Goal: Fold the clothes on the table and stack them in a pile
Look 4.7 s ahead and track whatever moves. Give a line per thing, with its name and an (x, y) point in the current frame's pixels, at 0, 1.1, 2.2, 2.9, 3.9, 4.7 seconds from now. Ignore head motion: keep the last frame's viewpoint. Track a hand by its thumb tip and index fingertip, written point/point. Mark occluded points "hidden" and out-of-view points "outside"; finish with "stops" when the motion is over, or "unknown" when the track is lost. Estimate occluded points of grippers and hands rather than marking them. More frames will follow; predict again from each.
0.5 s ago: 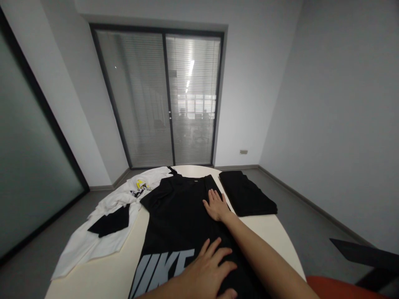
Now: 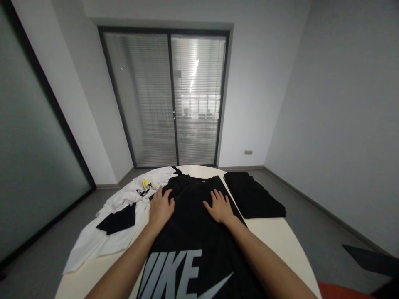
black Nike T-shirt: (192, 234) (193, 232) (195, 231) (192, 232) (195, 233) (200, 232)
left hand: (171, 199)/(171, 191) (162, 198)/(161, 201) (159, 213)/(165, 211) (167, 208)/(164, 211) (176, 205)/(173, 201) (184, 214)/(188, 212)
right hand: (204, 201)/(212, 191) (207, 200)/(214, 193) (204, 200)/(211, 192) (176, 178)/(177, 181) (172, 189)/(180, 187) (188, 190)/(188, 192)

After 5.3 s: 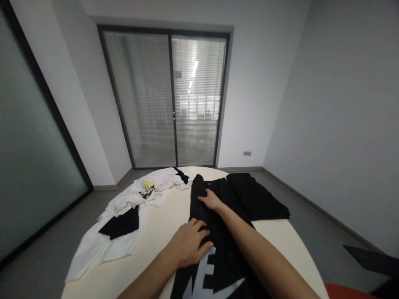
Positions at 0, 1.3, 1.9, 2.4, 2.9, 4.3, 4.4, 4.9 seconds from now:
left hand: (211, 244)/(212, 235) (201, 243)/(214, 241) (201, 238)/(205, 240) (206, 243)/(213, 243) (214, 254)/(224, 249) (237, 286)/(240, 284) (237, 291)/(241, 286) outside/(244, 268)
right hand: (199, 197)/(200, 192) (201, 195)/(200, 186) (204, 198)/(204, 191) (205, 201)/(203, 199) (208, 201)/(207, 199) (215, 201)/(215, 200) (215, 203)/(215, 202) (212, 201)/(211, 194)

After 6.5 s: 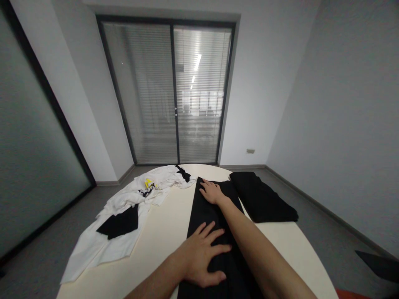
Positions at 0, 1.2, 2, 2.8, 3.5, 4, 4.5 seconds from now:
black Nike T-shirt: (217, 233) (220, 239) (219, 238) (219, 237) (221, 231) (219, 220) (219, 209)
left hand: (224, 286)/(233, 249) (219, 253)/(216, 228) outside/(235, 294) outside (226, 271)/(225, 273) (217, 235)/(212, 233) (192, 211)/(202, 208)
right hand: (201, 189)/(200, 184) (217, 215)/(219, 203) (221, 216)/(217, 204) (221, 213)/(221, 206) (230, 221)/(223, 233) (229, 261)/(213, 235) (225, 217)/(221, 204)

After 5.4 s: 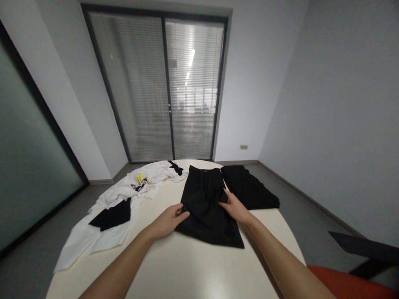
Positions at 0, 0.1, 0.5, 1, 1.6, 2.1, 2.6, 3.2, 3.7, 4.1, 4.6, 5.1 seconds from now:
black Nike T-shirt: (206, 207) (206, 208) (204, 225) (205, 239) (205, 246) (205, 244) (205, 243) (206, 241) (207, 240) (206, 233) (204, 225) (208, 210)
left hand: (192, 213)/(189, 217) (193, 220)/(189, 221) (190, 230)/(189, 227) (190, 241)/(184, 236) (188, 240)/(195, 219) (189, 216)/(188, 213) (188, 203)/(187, 206) (183, 200)/(182, 195) (180, 205)/(183, 198) (190, 212)/(192, 200) (192, 215)/(192, 203) (180, 226)/(179, 218)
right hand: (215, 202)/(212, 192) (215, 205)/(211, 197) (214, 209)/(209, 200) (214, 217)/(210, 212) (210, 213)/(206, 206) (208, 206)/(206, 201) (210, 201)/(213, 191) (219, 192)/(218, 188) (222, 198)/(224, 182) (212, 200)/(211, 191) (207, 205)/(207, 196) (209, 210)/(209, 198)

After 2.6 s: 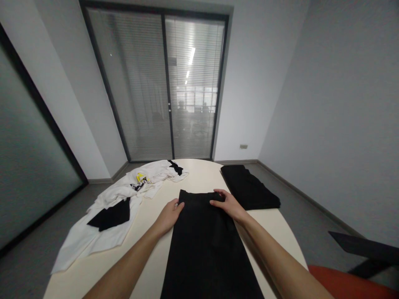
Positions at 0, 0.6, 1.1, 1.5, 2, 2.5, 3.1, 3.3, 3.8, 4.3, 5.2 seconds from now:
black Nike T-shirt: (206, 243) (207, 242) (207, 240) (206, 233) (204, 225) (208, 210) (210, 210) (209, 210) (209, 222) (206, 239) (203, 249)
left hand: (188, 203)/(187, 206) (184, 200)/(182, 195) (180, 205)/(183, 197) (190, 212)/(193, 200) (192, 215)/(192, 202) (180, 227)/(179, 218) (191, 221)/(196, 207) (206, 254)/(215, 230) (227, 296)/(237, 262) (199, 226)/(205, 222) (174, 208)/(174, 194)
right hand: (211, 201)/(213, 191) (220, 192)/(218, 188) (222, 198)/(224, 182) (212, 200)/(211, 191) (208, 205)/(207, 196) (210, 210)/(209, 198) (209, 211)/(207, 197) (210, 210)/(206, 199) (211, 212)/(207, 206) (213, 222)/(206, 211) (218, 206)/(215, 198)

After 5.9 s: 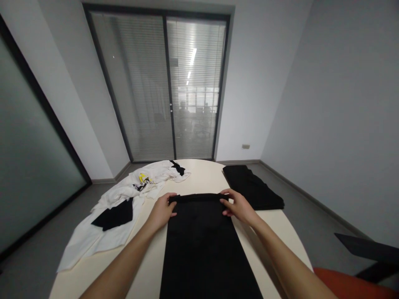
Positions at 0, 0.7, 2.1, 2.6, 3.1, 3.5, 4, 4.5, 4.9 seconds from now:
black Nike T-shirt: (205, 245) (200, 225) (197, 215) (198, 215) (198, 215) (203, 224) (213, 224) (214, 225) (213, 220)
left hand: (180, 203)/(178, 195) (177, 190)/(176, 188) (173, 231)/(184, 213) (181, 231)/(180, 224) (186, 224)/(189, 202) (187, 216)/(189, 209) (202, 234)/(204, 220) (202, 237)/(207, 210) (201, 223)/(199, 203)
right hand: (220, 200)/(220, 195) (223, 195)/(225, 195) (222, 229)/(211, 211) (223, 224)/(224, 220) (212, 211)/(208, 193) (216, 211)/(211, 197) (213, 208)/(217, 192) (217, 206)/(223, 207) (219, 202)/(214, 194)

